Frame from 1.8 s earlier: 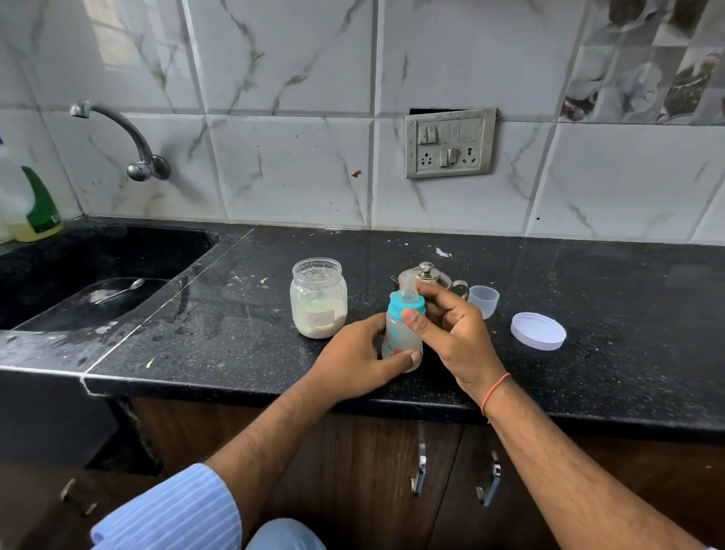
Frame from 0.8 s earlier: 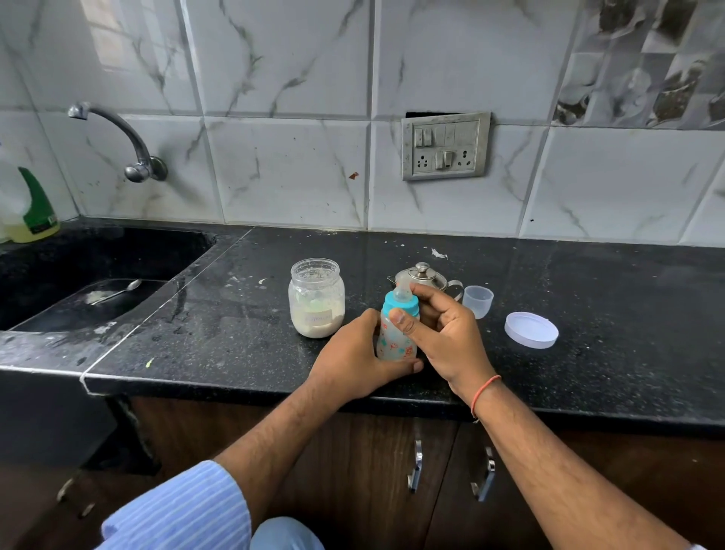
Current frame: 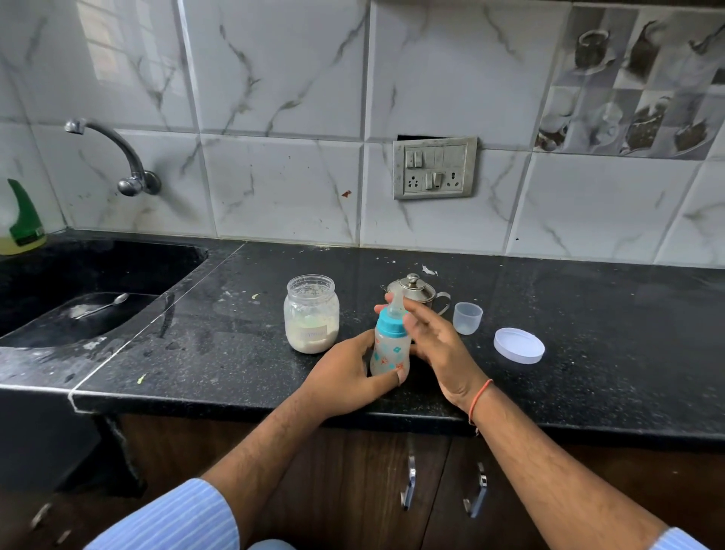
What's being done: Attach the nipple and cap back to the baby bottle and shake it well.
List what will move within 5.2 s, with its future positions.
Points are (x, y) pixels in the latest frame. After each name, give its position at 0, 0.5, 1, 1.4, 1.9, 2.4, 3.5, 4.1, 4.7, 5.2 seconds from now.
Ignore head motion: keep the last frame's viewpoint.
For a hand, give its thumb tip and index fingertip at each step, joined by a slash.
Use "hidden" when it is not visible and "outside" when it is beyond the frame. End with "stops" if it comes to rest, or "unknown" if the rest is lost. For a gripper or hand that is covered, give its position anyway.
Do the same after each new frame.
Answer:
patterned baby bottle: (390, 353) (388, 351) (393, 352) (394, 353) (394, 353) (393, 352) (458, 312) (418, 348) (464, 319) (443, 329)
nipple with turquoise ring: (392, 321) (392, 318) (397, 319) (398, 320) (398, 324) (395, 325) (499, 309) (443, 317) (507, 314) (482, 310)
clear bottle cap: (467, 318) (467, 318) (467, 318) (467, 302) (398, 301) (396, 310) (514, 307) (454, 305) (522, 314) (496, 305)
left hand: (402, 373)/(391, 344) (410, 371)/(382, 346) (413, 372)/(384, 339) (414, 374)/(385, 342) (413, 375)/(384, 342) (413, 372)/(386, 341) (411, 396)/(387, 316) (411, 400)/(391, 320) (411, 388)/(398, 327) (410, 385)/(397, 328)
right hand: (403, 312)/(392, 302) (391, 317)/(388, 304) (452, 325)/(488, 295) (455, 321)/(473, 285) (405, 317)/(383, 282) (394, 322)/(374, 290) (449, 315)/(490, 296) (430, 330)/(463, 294) (466, 312)/(501, 302) (457, 313)/(489, 297)

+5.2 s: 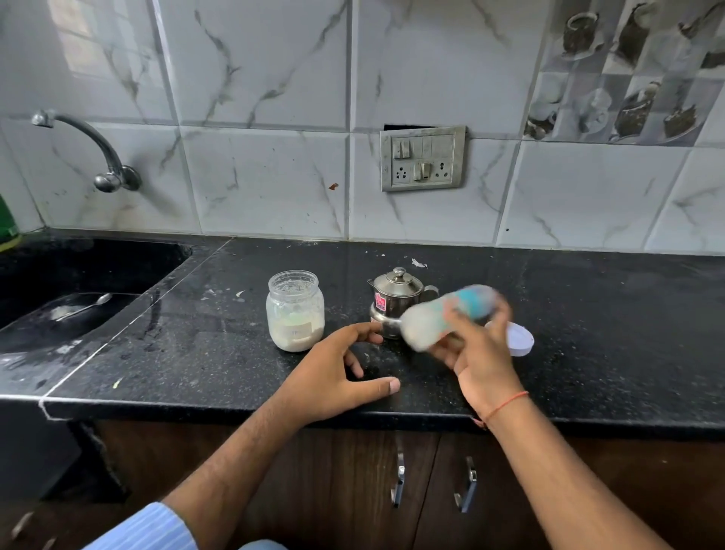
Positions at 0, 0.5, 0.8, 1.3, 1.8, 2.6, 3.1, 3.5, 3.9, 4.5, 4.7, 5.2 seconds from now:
patterned baby bottle: (431, 323) (417, 336) (410, 339) (414, 331) (423, 322) (437, 317) (418, 331) (454, 308) (408, 341) (448, 311) (455, 307) (459, 306)
nipple with turquoise ring: (469, 303) (450, 308) (438, 309) (447, 305) (463, 302) (476, 302) (452, 304) (495, 306) (438, 309) (488, 304) (497, 306) (499, 307)
clear bottle cap: (483, 298) (462, 299) (450, 297) (461, 296) (477, 297) (490, 299) (465, 297) (510, 307) (449, 298) (505, 304) (512, 307) (514, 309)
right hand: (444, 307)/(476, 290) (434, 310)/(467, 289) (424, 314)/(457, 290) (428, 311)/(461, 290) (437, 308)/(470, 289) (447, 301)/(479, 290) (445, 299)/(470, 290) (462, 297)/(492, 293) (440, 297)/(462, 290) (462, 295)/(492, 291) stops

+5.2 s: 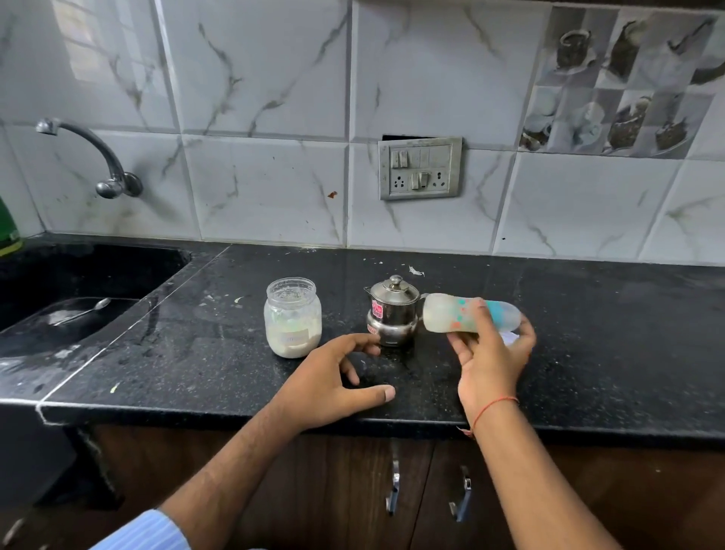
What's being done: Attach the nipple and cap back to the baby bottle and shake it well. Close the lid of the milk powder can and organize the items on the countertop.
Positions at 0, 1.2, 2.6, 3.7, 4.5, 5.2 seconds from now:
patterned baby bottle: (454, 314) (432, 327) (403, 358) (458, 330) stops
nipple with turquoise ring: (494, 315) (471, 311) (425, 323) (468, 298) stops
clear bottle cap: (509, 318) (485, 310) (430, 309) (466, 285) (474, 280) (474, 280)
clear milk powder jar: (292, 319) (292, 319) (292, 319) (292, 319) (292, 319) (366, 348)
lavender jar lid: (509, 339) (509, 339) (509, 339) (509, 339) (509, 339) (432, 346)
left hand: (391, 390)/(380, 335) (391, 391)/(380, 336) (390, 392)/(380, 335) (392, 392)/(381, 336) (327, 337)/(240, 291) (384, 383)/(358, 331)
right hand: (460, 304)/(489, 301) (449, 310)/(480, 301) (408, 340)/(437, 294) (457, 332)/(466, 270) (485, 351)/(532, 315) (427, 373)/(445, 296)

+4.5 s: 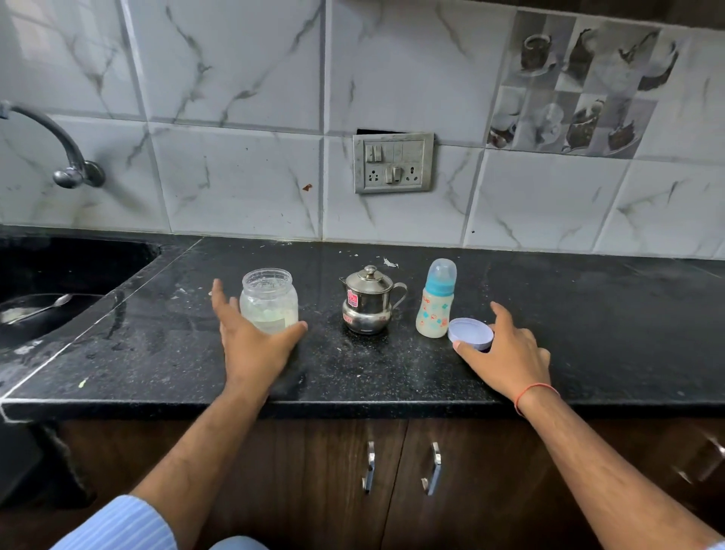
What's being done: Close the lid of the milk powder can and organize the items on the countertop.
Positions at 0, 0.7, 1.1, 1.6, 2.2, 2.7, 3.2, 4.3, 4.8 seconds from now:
clear milk powder jar: (268, 303) (342, 334) stops
lavender jar lid: (470, 333) (404, 330) (363, 287) (337, 306) stops
left hand: (303, 326)/(215, 282) (359, 367)/(334, 319) (360, 376)/(343, 335) (359, 375)/(340, 342) (359, 376)/(340, 343) (359, 374)/(340, 339) stops
right hand: (453, 336)/(497, 301) (399, 355)/(416, 283) (360, 318)/(359, 255) (344, 326)/(314, 295) (322, 302)/(318, 283) (334, 322)/(309, 282) (331, 320)/(310, 278) (327, 321)/(310, 289) (315, 318)/(328, 296)

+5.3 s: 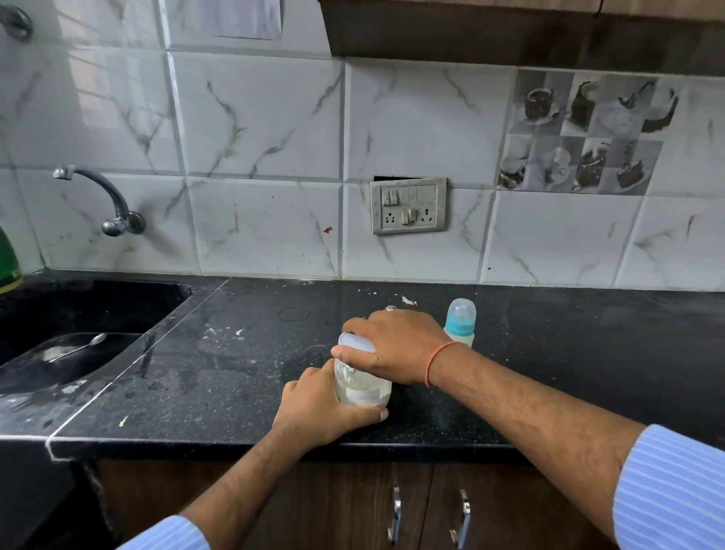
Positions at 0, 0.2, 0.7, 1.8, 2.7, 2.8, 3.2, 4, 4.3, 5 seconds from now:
patterned baby bottle: (459, 340) (459, 340) (459, 340) (452, 351) (473, 347) (450, 362) (438, 369) (456, 344) (452, 350) (410, 379)
nipple with turquoise ring: (459, 324) (459, 324) (459, 324) (460, 324) (498, 323) (465, 331) (453, 337) (484, 324) (480, 327) (425, 348)
clear bottle cap: (461, 311) (461, 311) (461, 311) (462, 310) (512, 315) (474, 317) (461, 324) (497, 317) (491, 320) (430, 338)
clear milk powder jar: (362, 378) (347, 363) (308, 341) (317, 345) stops
lavender jar lid: (358, 345) (347, 337) (307, 313) (318, 318) stops
left hand: (387, 410)/(360, 372) (371, 399)/(326, 355) (327, 373)/(294, 339) (333, 376)/(304, 344) (352, 377)/(308, 308) (357, 390)/(319, 311) (352, 386)/(317, 311) (348, 385)/(318, 311) (348, 386)/(322, 313) (404, 407)/(388, 362)
right hand: (335, 350)/(349, 339) (352, 337)/(363, 308) (372, 343)/(381, 304) (445, 365)/(473, 331) (465, 345)/(474, 332) (449, 354)/(454, 337) (438, 359)/(442, 342) (456, 343)/(458, 336) (452, 343)/(453, 337) (428, 370)/(403, 366)

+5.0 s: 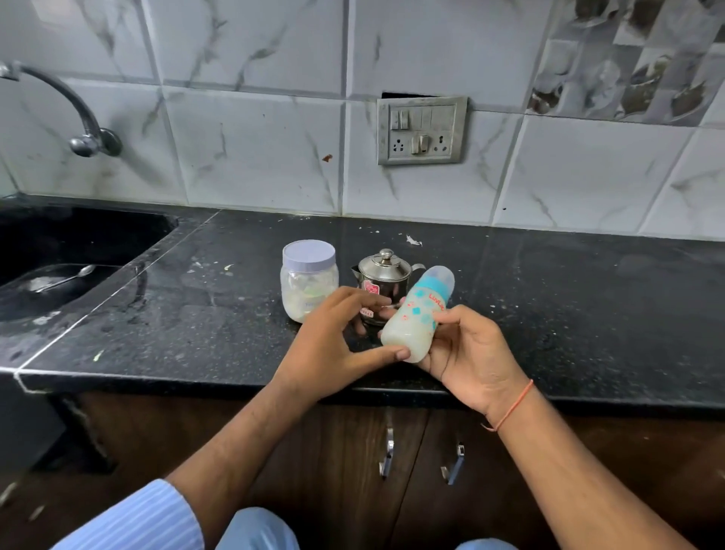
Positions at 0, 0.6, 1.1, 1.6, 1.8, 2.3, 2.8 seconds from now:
patterned baby bottle: (413, 324) (413, 325) (422, 312) (419, 320) (453, 300) (440, 302) (446, 292)
nipple with turquoise ring: (431, 290) (437, 290) (444, 276) (436, 284) (478, 275) (447, 271) (453, 263)
clear bottle cap: (437, 279) (446, 276) (455, 262) (445, 267) (490, 261) (451, 253) (456, 247)
left hand: (402, 353)/(388, 304) (389, 346)/(388, 306) (360, 325)/(362, 301) (361, 324)/(363, 302) (352, 310)/(343, 284) (340, 310)/(268, 253) (339, 302)/(270, 247)
right hand: (432, 314)/(403, 309) (412, 319)/(408, 300) (428, 294)/(433, 284) (420, 306)/(430, 289) (442, 290)/(463, 278) (423, 298)/(449, 267) (430, 289)/(474, 254)

